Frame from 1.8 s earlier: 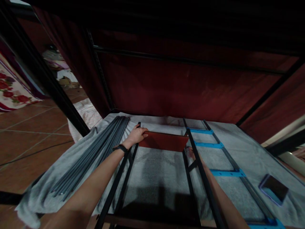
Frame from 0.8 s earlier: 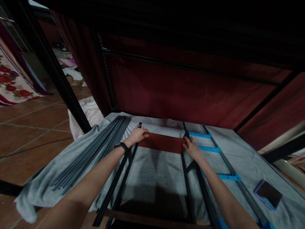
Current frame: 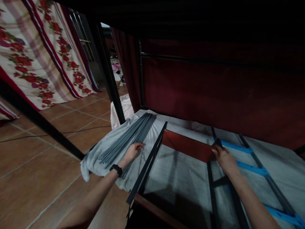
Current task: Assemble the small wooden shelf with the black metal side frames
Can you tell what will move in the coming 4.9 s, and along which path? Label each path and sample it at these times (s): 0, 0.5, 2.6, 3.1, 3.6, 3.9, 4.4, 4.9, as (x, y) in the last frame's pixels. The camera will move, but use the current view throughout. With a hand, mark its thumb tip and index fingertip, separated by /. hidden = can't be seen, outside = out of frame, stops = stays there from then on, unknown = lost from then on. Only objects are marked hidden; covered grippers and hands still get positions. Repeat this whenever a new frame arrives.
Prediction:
black metal side frame: (226, 184) (224, 182) (218, 173) stops
small silver screw: hidden (146, 151) (160, 129) stops
left hand: (142, 147)/(144, 147) (142, 157)/(145, 159) (158, 129)/(162, 131) (158, 131)/(162, 132) (160, 130)/(164, 131) (159, 131)/(163, 131) (161, 130)/(162, 129) (161, 128)/(160, 127)

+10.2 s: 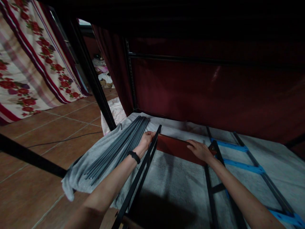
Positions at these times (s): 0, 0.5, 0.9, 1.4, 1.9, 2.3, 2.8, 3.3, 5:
reddish-brown wooden shelf board: (180, 149) (180, 149) (180, 149) (184, 149) (184, 149) (184, 149) (184, 149) (179, 145) (187, 150)
small silver screw: hidden hidden hidden hidden (139, 157) (157, 139) (232, 187) (240, 165) (225, 154)
right hand: (189, 145)/(185, 142) (189, 146)/(185, 142) (189, 147)/(184, 140) (204, 153)/(200, 144) (236, 180)/(232, 170) (240, 180)/(232, 171) (239, 189)/(231, 184) (252, 169)/(243, 166) (231, 155)/(227, 154)

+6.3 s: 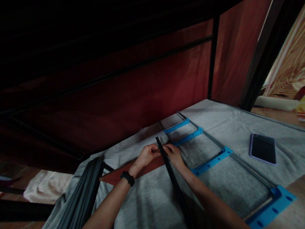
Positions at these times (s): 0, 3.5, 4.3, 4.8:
reddish-brown wooden shelf board: (142, 169) (135, 176) (128, 184) (125, 187)
left hand: (162, 154)/(157, 154) (113, 194)/(116, 189) (116, 192)/(119, 191) (115, 191)/(118, 190)
right hand: (164, 147)/(162, 149) (114, 180)/(106, 168) (108, 186)/(106, 184) (107, 187)/(105, 185)

